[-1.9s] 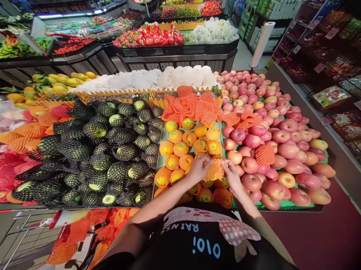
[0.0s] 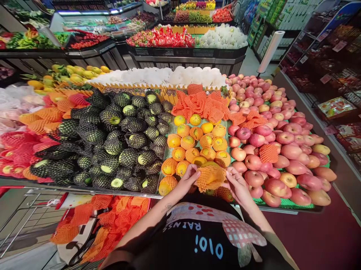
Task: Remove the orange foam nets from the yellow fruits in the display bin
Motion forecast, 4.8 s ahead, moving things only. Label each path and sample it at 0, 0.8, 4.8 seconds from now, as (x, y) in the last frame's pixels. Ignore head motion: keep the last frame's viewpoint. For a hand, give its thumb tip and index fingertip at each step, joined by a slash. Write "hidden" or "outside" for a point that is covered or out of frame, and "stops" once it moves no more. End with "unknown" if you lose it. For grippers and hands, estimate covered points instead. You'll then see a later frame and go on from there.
left hand: (200, 172)/(198, 172) (199, 176)/(203, 171) (182, 132)/(182, 136)
right hand: (225, 173)/(226, 174) (216, 184)/(221, 185) unknown

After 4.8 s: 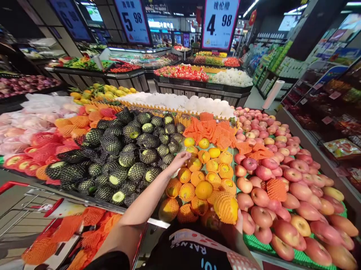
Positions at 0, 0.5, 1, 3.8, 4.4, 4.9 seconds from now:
orange foam net sleeve: hidden (216, 164) (189, 132) hidden hidden hidden
round yellow fruit: hidden (221, 164) (192, 135) (188, 142) stops
yellow fruit with green tinge: hidden hidden hidden (175, 179) (188, 180) (184, 180)
left hand: (192, 155)/(191, 158) (195, 145)/(192, 138) (191, 146)/(187, 140) (173, 184)/(173, 172) (184, 184)/(185, 172) (179, 191)/(179, 176)

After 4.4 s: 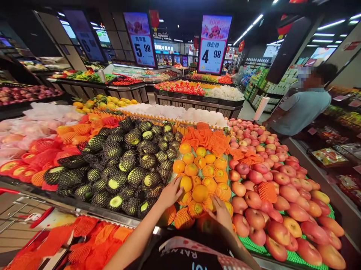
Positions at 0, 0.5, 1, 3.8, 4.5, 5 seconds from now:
orange foam net sleeve: hidden hidden hidden (170, 234) (206, 221) (193, 215)
small orange foam net: hidden hidden hidden (152, 236) (187, 220) (173, 217)
left hand: (182, 186)/(182, 176) (176, 194)/(177, 179) (168, 192)/(173, 180) (167, 230)/(168, 226) (192, 212)/(195, 202) (187, 209)/(183, 210)
right hand: (209, 208)/(210, 195) (200, 212)/(201, 205) (202, 211)/(202, 206) (167, 226)/(169, 207) unknown

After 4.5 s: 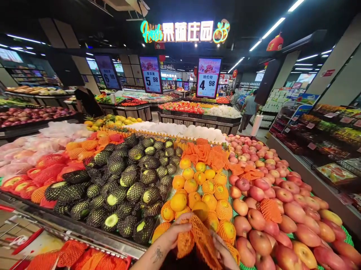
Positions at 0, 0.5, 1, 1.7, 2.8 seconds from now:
orange foam net sleeve: (205, 241) (192, 235) (200, 214) (182, 229) (197, 241)
small orange foam net: (185, 240) (171, 238) (187, 233) (165, 236) (179, 241)
left hand: (191, 230)/(194, 220) (186, 228)/(182, 231) (196, 213)/(193, 217) (177, 219)/(174, 223) (191, 226)/(189, 228)

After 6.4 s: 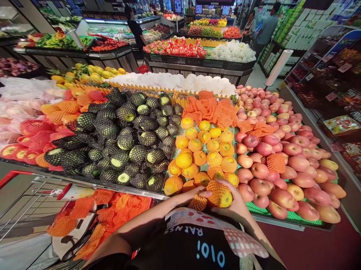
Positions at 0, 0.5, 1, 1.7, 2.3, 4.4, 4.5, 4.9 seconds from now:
round yellow-orange fruit: (222, 197) (271, 203) (263, 200) (264, 200) (261, 199) (250, 193) (250, 193) (246, 187)
orange foam net sleeve: (217, 194) (270, 200) (261, 197) (262, 198) (259, 197) (250, 192) (250, 192) (245, 186)
small orange foam net: (199, 202) (183, 139) (176, 138) stops
left hand: (215, 196)/(221, 197) (180, 126)/(172, 121) (219, 186)/(219, 170) (217, 174)/(216, 163) (218, 191)/(222, 174) (199, 174)/(208, 160) (199, 174)/(209, 161) (200, 166)/(207, 158)
right hand: (214, 211)/(217, 182) (289, 201)/(276, 192) (279, 198)/(268, 191) (279, 198)/(268, 193) (277, 199)/(267, 192) (263, 192)/(258, 188) (262, 191)/(258, 188) (259, 184)/(252, 182)

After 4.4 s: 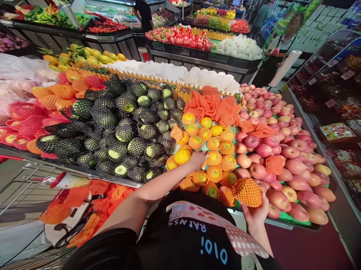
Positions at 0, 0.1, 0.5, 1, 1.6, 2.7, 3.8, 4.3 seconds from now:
round yellow-orange fruit: (249, 194) (249, 193) (245, 187) (242, 177) (202, 143) (198, 146) (201, 148) (204, 148)
orange foam net sleeve: (248, 192) (249, 192) (244, 186) (242, 175) (204, 144) (199, 147) (201, 149) (204, 150)
small orange foam net: (177, 133) (177, 133) (177, 133) (177, 133) (177, 133) (177, 133) (177, 133) (197, 139)
left hand: (198, 171)/(208, 157) (198, 171)/(208, 159) (200, 163)/(206, 155) (198, 152)/(202, 138) (193, 150)/(194, 134) (192, 147)/(193, 133) (197, 147)/(198, 132) (194, 148)/(193, 143)
right hand: (260, 192)/(256, 188) (260, 191)/(255, 188) (257, 184)/(250, 182) (245, 181)/(247, 173) (203, 151)/(204, 138) (194, 145)/(196, 140) (202, 151)/(205, 142) unknown

